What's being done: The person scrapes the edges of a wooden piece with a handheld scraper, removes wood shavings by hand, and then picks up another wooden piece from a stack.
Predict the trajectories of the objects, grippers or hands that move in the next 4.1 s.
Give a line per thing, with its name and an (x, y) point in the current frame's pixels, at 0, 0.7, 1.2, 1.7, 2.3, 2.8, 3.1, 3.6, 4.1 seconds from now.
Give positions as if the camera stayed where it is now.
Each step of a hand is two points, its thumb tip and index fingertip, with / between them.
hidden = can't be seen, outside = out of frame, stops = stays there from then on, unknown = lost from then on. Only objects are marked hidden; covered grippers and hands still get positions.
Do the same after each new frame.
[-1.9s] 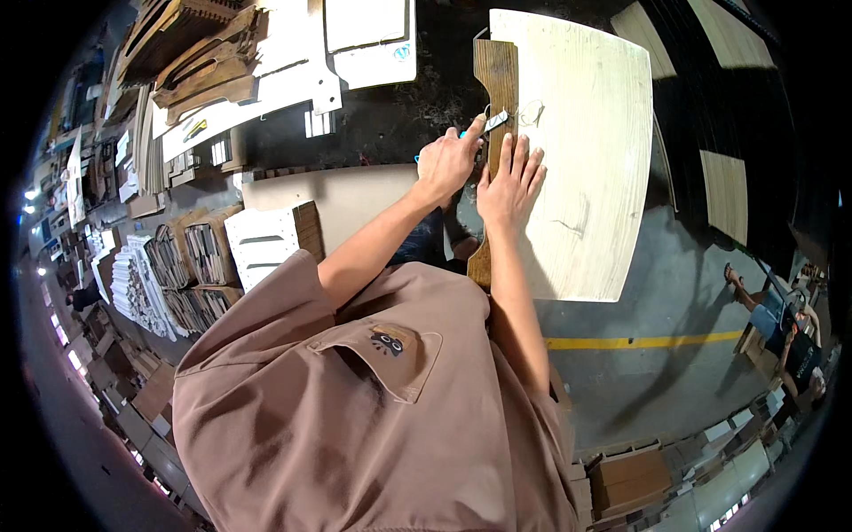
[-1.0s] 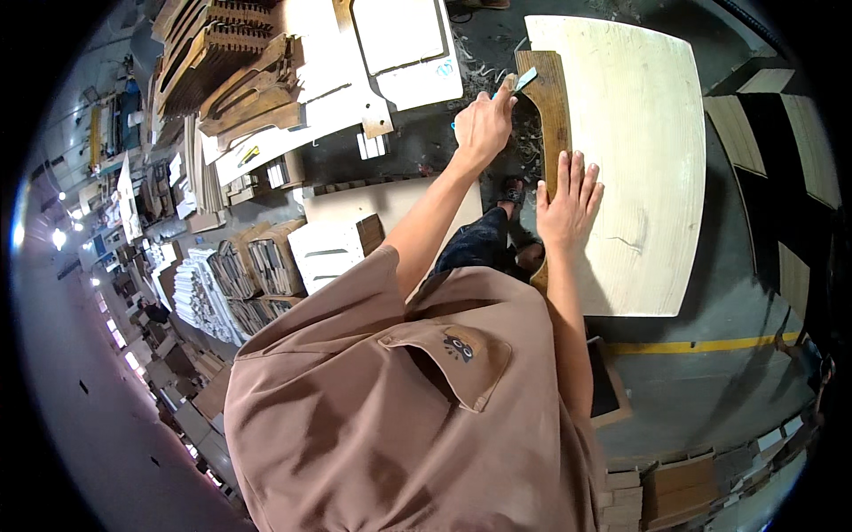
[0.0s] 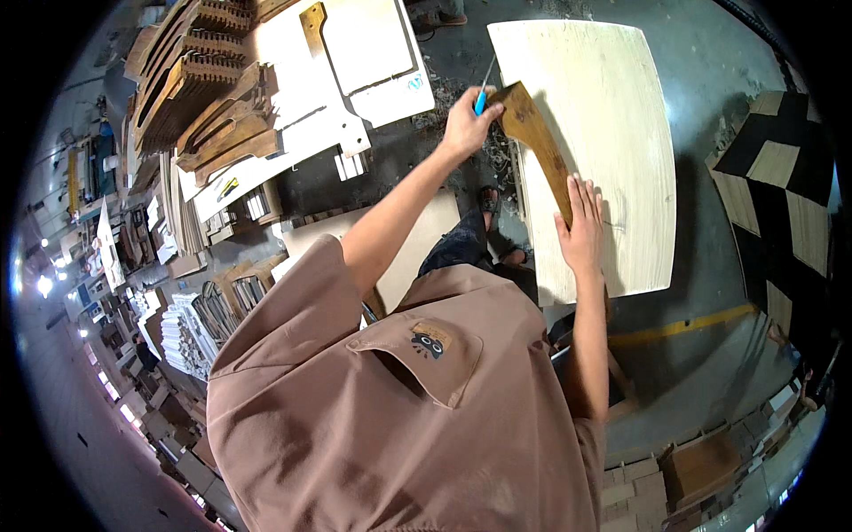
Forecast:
long curved brown wooden piece: (560, 186) (573, 242) (573, 238) (571, 237) (569, 227) (531, 170) (530, 157) (534, 152) (535, 149)
blue-handled scraper knife: (482, 96) (457, 160) (473, 188) (470, 186) (471, 167) (475, 93) (487, 89) (492, 87) (451, 77)
left hand: (500, 106)/(488, 94) (466, 169)/(458, 168) (473, 201)/(461, 192) (468, 199)/(457, 189) (494, 167)/(487, 174) (497, 91)/(487, 92) (510, 92)/(493, 78) (516, 94)/(487, 75) (454, 68)/(462, 73)
right hand: (557, 211)/(571, 177) (515, 198)/(556, 158) (518, 182)/(547, 151) (515, 184)/(548, 151) (538, 220)/(569, 189) (526, 220)/(553, 197) (522, 213)/(551, 189) (521, 181)/(559, 146) (515, 124)/(517, 75)

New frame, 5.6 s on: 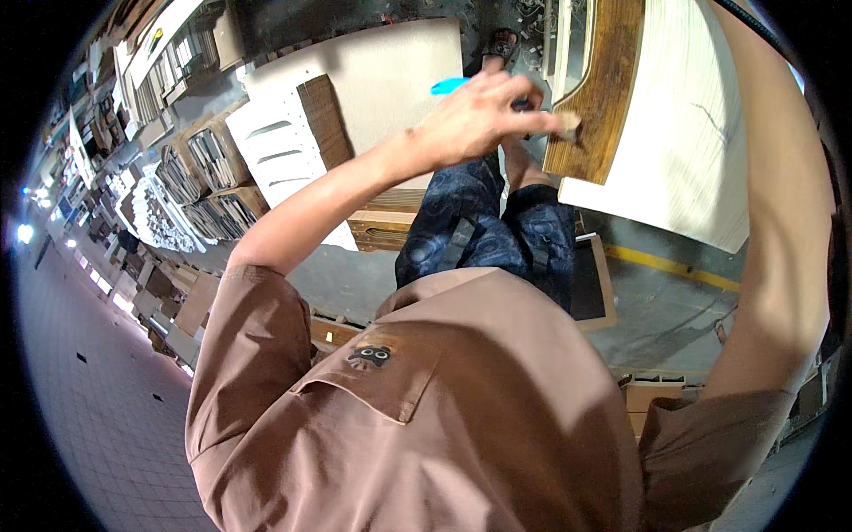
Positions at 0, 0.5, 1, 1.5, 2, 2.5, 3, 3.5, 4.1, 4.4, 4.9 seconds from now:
long curved brown wooden piece: hidden hidden (625, 7) outside outside outside outside outside outside (624, 0) outside
blue-handled scraper knife: (486, 93) (485, 126) (511, 123) outside outside hidden hidden outside (524, 48) (500, 108) (535, 122)
left hand: (507, 125)/(568, 134) (523, 153)/(568, 155) (560, 127)/(550, 106) outside unknown

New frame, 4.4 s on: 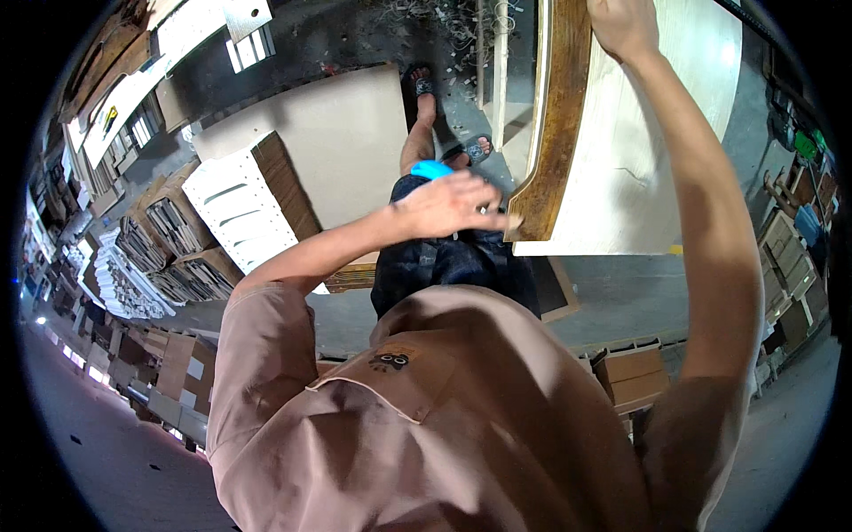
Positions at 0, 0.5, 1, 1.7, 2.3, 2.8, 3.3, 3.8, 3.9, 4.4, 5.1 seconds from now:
long curved brown wooden piece: (566, 86) (558, 75) (540, 188) (547, 118) (554, 62) (546, 69) (540, 91) (539, 113) (540, 114) (543, 110) (543, 80)
blue-handled scraper knife: (459, 184) (489, 192) (444, 317) (476, 235) (449, 228) (463, 244) (482, 241) (480, 240) (481, 240) (474, 197) (465, 188)
left hand: (476, 215)/(517, 220) (513, 204)/(503, 172) (480, 312)/(476, 279) (499, 233)/(484, 200) (470, 213)/(464, 214) (474, 248)/(460, 231) (493, 249)/(473, 223) (486, 253)/(482, 226) (483, 252)/(483, 225) (474, 210)/(485, 179) (461, 201)/(493, 177)
right hand: outside outside (522, 131)/(548, 120) (513, 120)/(563, 87) (523, 106)/(555, 64) (520, 106)/(553, 61) (515, 106)/(550, 59) (514, 110)/(550, 64) (519, 114)/(553, 68) (522, 124)/(553, 77) (517, 109)/(542, 69)

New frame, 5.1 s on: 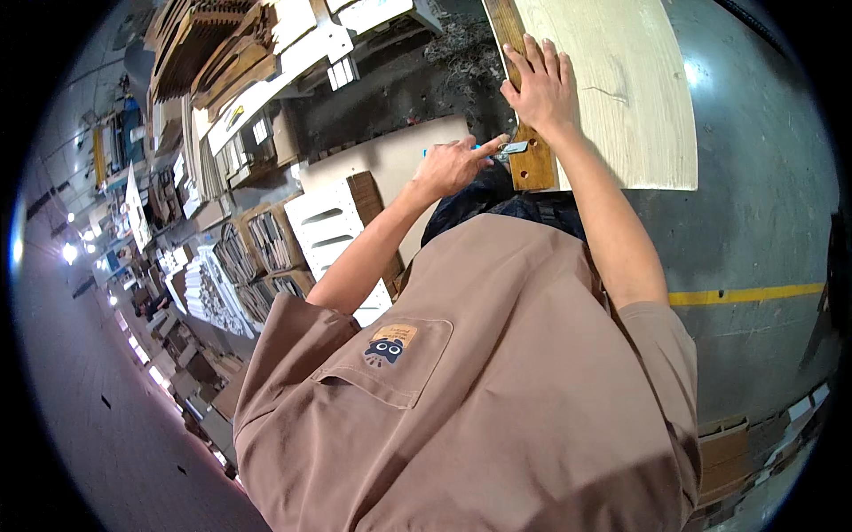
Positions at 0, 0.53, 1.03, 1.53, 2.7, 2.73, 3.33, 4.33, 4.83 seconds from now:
long curved brown wooden piece: (514, 53) (520, 62) (524, 71) (533, 58) (530, 51) (527, 45) (525, 58) (521, 44) (520, 37)
blue-handled scraper knife: (486, 149) (492, 154) (492, 151) (506, 118) (490, 16) (490, 17) (483, 12) outside outside
left hand: (487, 163)/(505, 136) (495, 165)/(514, 139) (493, 163)/(513, 141) (510, 129)/(520, 105) (500, 20)/(498, 4) (501, 21)/(498, 4) (494, 16)/outside outside outside
right hand: (508, 80)/(508, 45) (505, 168)/(555, 117) (516, 164)/(556, 114) (514, 159)/(555, 116) (511, 159)/(552, 117) (509, 156)/(551, 113) (513, 63)/(527, 24) (506, 61)/(523, 26) (497, 51)/(522, 18)

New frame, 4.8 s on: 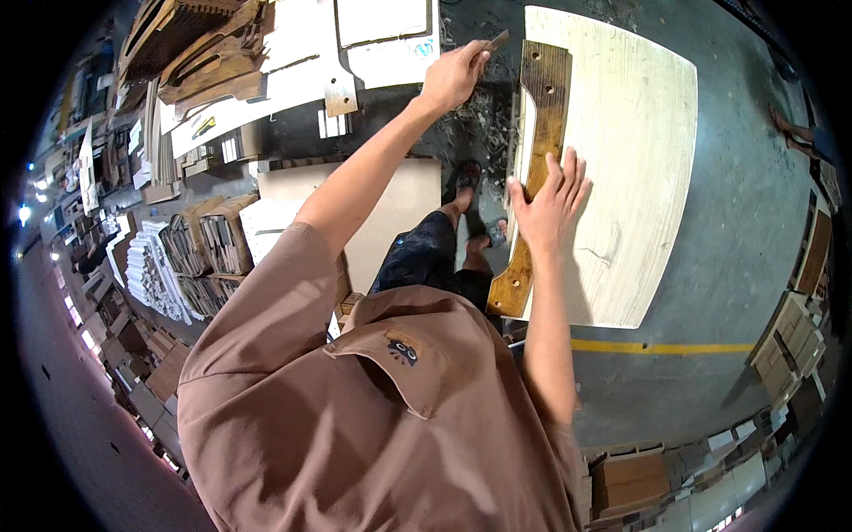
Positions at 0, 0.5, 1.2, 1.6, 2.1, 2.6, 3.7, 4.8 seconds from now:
long curved brown wooden piece: (543, 170) (541, 174) (537, 207) (541, 202) (545, 196) (546, 187) (540, 203) (550, 212)
blue-handled scraper knife: (479, 53) (469, 72) (455, 220) (442, 291) (470, 263) (482, 81) (497, 162) (463, 267)
left hand: (485, 58)/(485, 47) (500, 72)/(540, 64) (487, 244)/(520, 249) (459, 307)/(493, 314) (477, 263)/(475, 232) (489, 73)/(494, 43) (512, 167)/(543, 159) (495, 302)/(507, 298)
right hand: (514, 176)/(554, 148) (561, 123)/(557, 95) (564, 112)/(565, 84) unknown

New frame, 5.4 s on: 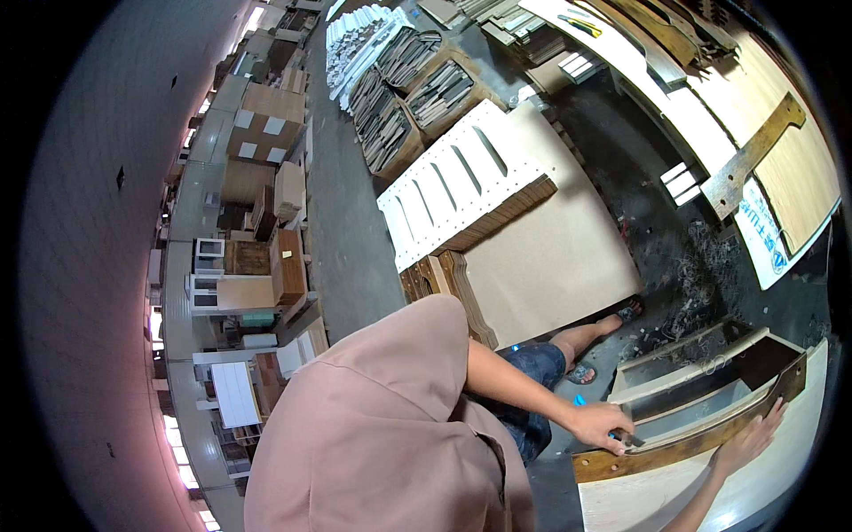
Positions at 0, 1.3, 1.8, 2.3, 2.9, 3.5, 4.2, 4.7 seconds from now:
long curved brown wooden piece: (706, 439) (706, 431) (705, 435) (694, 442) (711, 431) (726, 428) (717, 428) (704, 411)
blue-handled scraper knife: (606, 423) (654, 395) (587, 397) (554, 402) (738, 354) (792, 318) (792, 333) (750, 313)
left hand: (618, 454)/(623, 439) (644, 442)/(662, 454) (565, 438)/(572, 462) (534, 440)/(539, 460) (752, 367)/(747, 366) (804, 334)/(797, 332) (785, 366)/(800, 337) (779, 315)/(774, 317)
right hand: (761, 417)/(781, 398) (757, 412)/(777, 396) (759, 411)/(778, 394) (759, 412)/(778, 393) (759, 413)/(778, 393) (752, 417)/(773, 394) (753, 409)/(774, 390) (765, 388)/(787, 378)

